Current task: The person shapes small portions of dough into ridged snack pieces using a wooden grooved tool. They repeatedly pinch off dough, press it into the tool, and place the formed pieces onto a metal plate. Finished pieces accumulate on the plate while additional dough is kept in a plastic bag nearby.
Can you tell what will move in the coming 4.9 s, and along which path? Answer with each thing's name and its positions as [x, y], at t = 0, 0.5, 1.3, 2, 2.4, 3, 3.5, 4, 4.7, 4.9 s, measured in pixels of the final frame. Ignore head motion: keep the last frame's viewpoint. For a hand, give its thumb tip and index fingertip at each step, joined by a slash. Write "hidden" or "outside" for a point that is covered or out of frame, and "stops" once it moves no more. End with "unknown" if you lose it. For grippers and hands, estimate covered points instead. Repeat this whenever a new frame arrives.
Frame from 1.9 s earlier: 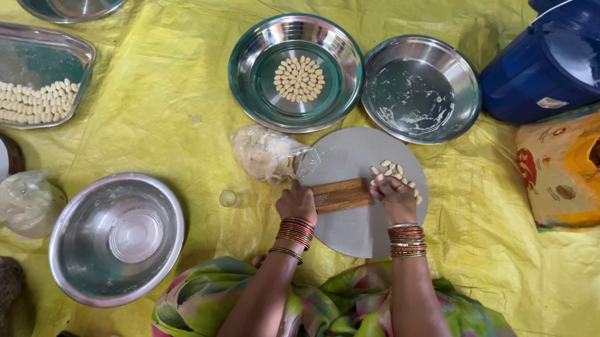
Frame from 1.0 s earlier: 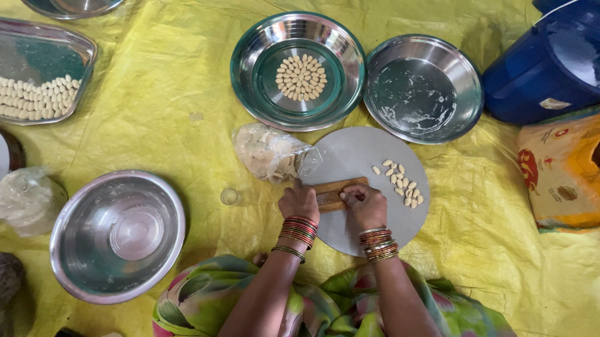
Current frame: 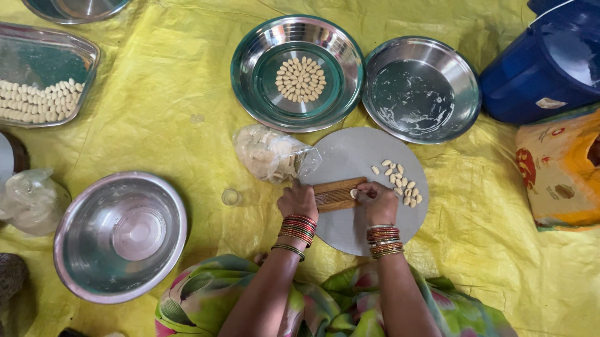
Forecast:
grooved wooden tool: [334, 195] [335, 195] [341, 194] [340, 193] [352, 185] [352, 185] [352, 185] [341, 191] stops
lump of dough: hidden hidden hidden hidden [328, 209] [333, 213] [337, 218] hidden hidden hidden
small dough piece: [354, 194] [359, 192] [361, 191] [388, 172] hidden hidden hidden hidden hidden hidden
small dough piece: hidden hidden hidden hidden hidden hidden [364, 177] [383, 174] [387, 176] [389, 176]
left hand: [306, 200]/[306, 196] [305, 201]/[305, 197] [304, 202]/[303, 198] [304, 202]/[304, 197] [333, 174]/[339, 172] [342, 184]/[349, 172] [344, 202]/[347, 175] [312, 203]/[305, 188] [305, 202]/[305, 199] [305, 204]/[304, 200]
right hand: [355, 192]/[360, 188] [362, 192]/[369, 188] [350, 198]/[369, 187] [393, 177]/[396, 166] [336, 205]/[332, 184] [349, 194]/[341, 187] [367, 181]/[367, 173] [392, 174]/[391, 170] [387, 173]/[387, 174] [389, 173]/[385, 174]

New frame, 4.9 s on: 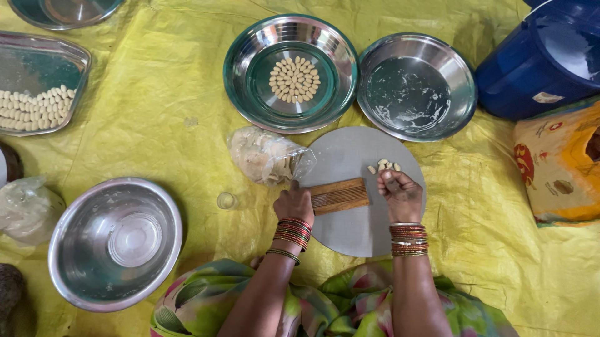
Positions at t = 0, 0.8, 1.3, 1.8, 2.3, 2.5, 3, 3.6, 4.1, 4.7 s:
grooved wooden tool: [334, 196] [332, 196] [331, 198] [322, 197] [320, 194] [325, 197] [330, 204] stops
small dough piece: [386, 175] [381, 178] [384, 178] [345, 194] [338, 196] [340, 196] [346, 195] [352, 193] [354, 192] [358, 191]
right hand: [386, 173]/[382, 174] [380, 176]/[378, 172] [385, 176]/[387, 170] [343, 194]/[343, 187] [339, 196]/[341, 192] [340, 196]/[346, 192] [346, 194]/[353, 190] [354, 194]/[363, 192] [357, 194]/[369, 193] [357, 196]/[367, 187]

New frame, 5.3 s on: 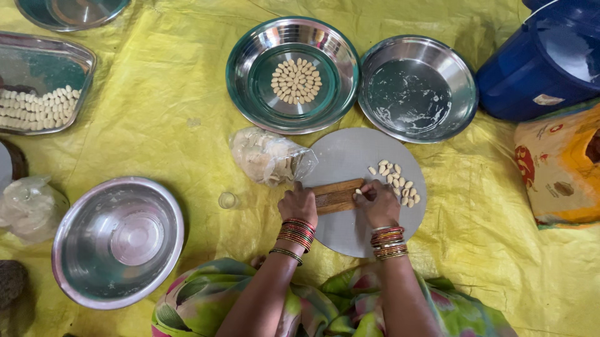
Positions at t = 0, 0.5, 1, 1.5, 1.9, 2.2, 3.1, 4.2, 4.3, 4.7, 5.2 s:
grooved wooden tool: [333, 197] [332, 196] [308, 191] [308, 191] [308, 191] [308, 191] [311, 203] [318, 209] stops
small dough piece: [358, 191] [387, 177] hidden hidden hidden hidden hidden hidden hidden hidden hidden
left hand: [306, 210]/[304, 202] [304, 202]/[305, 199] [329, 179]/[336, 176] [333, 184]/[337, 171] [337, 192]/[332, 168] [336, 199]/[330, 173] [315, 218]/[301, 187] [320, 270]/[317, 273] [327, 271]/[323, 276] [333, 274]/[319, 274] [296, 225]/[291, 220]
right hand: [355, 196]/[364, 190] [390, 184]/[392, 172] [335, 207]/[331, 188] [340, 197]/[335, 189] [342, 191]/[338, 187] [356, 183]/[356, 175] [354, 205]/[356, 203] [364, 209]/[359, 211] [357, 213]/[356, 212] [399, 206]/[388, 207] [398, 212]/[395, 210]

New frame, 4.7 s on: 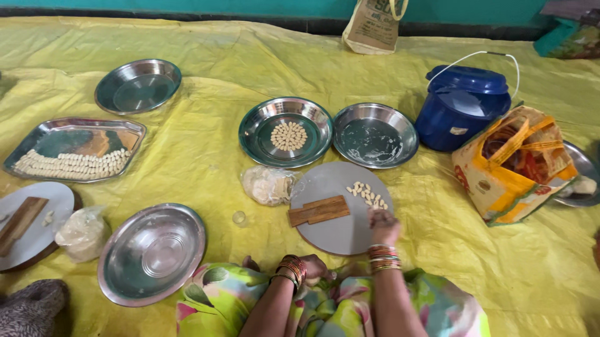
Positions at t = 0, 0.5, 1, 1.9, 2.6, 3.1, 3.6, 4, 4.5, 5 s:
grooved wooden tool: [320, 211] [320, 211] [331, 211] [336, 219] [342, 213] [343, 213] [343, 212] [344, 212] [340, 209] [340, 208]
lump of dough: hidden hidden hidden [303, 236] [301, 217] [300, 216] [300, 216] [299, 215] [301, 223] [307, 224]
small dough piece: hidden hidden hidden hidden [355, 210] [359, 210] [363, 207] [367, 208] [374, 208] [371, 203]
left hand: [335, 277]/[321, 279] [297, 230]/[292, 226] [300, 218]/[290, 217] [312, 216]/[307, 223] [317, 210]/[310, 219] [316, 210]/[309, 218] [317, 210]/[311, 216] [316, 209]/[312, 216] [304, 204]/[301, 212] [300, 208]/[294, 204]
right hand: [391, 207]/[381, 208] [391, 213]/[388, 212] [371, 213]/[370, 210] [365, 207]/[361, 203] [352, 210]/[354, 205] [356, 209]/[360, 204] [368, 211]/[367, 203] [370, 207]/[370, 205] [378, 207]/[373, 204] [371, 203]/[373, 207]

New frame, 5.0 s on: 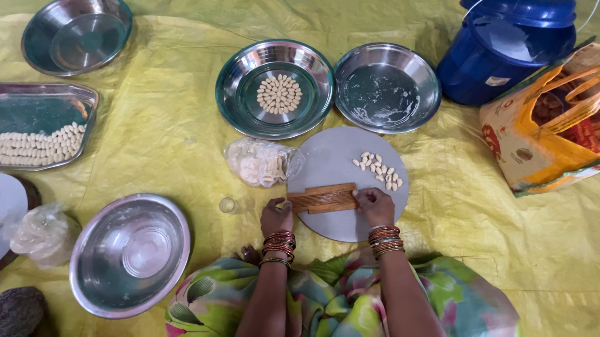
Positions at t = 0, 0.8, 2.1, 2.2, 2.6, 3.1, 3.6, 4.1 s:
lump of dough: [296, 218] [306, 217] [312, 207] [315, 205] [318, 205] [320, 213] stops
small dough piece: [355, 193] [357, 177] stops
left hand: [289, 204]/[283, 201] [298, 195]/[309, 186] [311, 210]/[313, 192] [311, 209]/[315, 190] [315, 200]/[318, 188] [320, 213]/[323, 193] [325, 213]/[323, 193] [326, 214]/[322, 190]
right hand: [357, 194]/[360, 198] [319, 219]/[314, 197] [315, 223]/[315, 201] [318, 216]/[316, 196] [321, 214]/[320, 196] [322, 216]/[317, 205] [325, 208]/[319, 207] [327, 201]/[323, 200]

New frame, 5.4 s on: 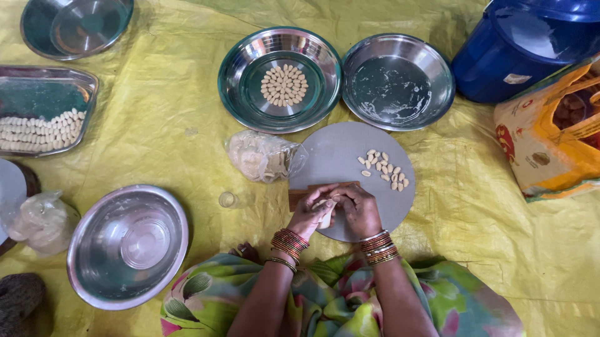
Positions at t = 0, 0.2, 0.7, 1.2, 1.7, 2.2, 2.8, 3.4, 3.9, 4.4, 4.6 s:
lump of dough: [324, 214] [326, 219] [303, 215] [304, 203] hidden hidden [287, 197] stops
small dough piece: hidden hidden [359, 184] [363, 185] [361, 187] [360, 188] [358, 189] [362, 186] [365, 183] [352, 191] [344, 194]
left hand: [332, 202]/[335, 188] [328, 208]/[334, 189] [302, 186]/[308, 198] [324, 201]/[319, 193] [304, 196]/[294, 187] [298, 197]/[287, 193] [304, 188]/[297, 196] stops
right hand: [340, 198]/[335, 192] [347, 197]/[343, 186] [365, 185]/[363, 179] [364, 181]/[360, 184] [363, 181]/[357, 182] [364, 182]/[361, 185] [366, 189]/[363, 182] [361, 183]/[358, 186] [363, 181]/[358, 188] [355, 192]/[353, 187] [347, 193]/[345, 189]

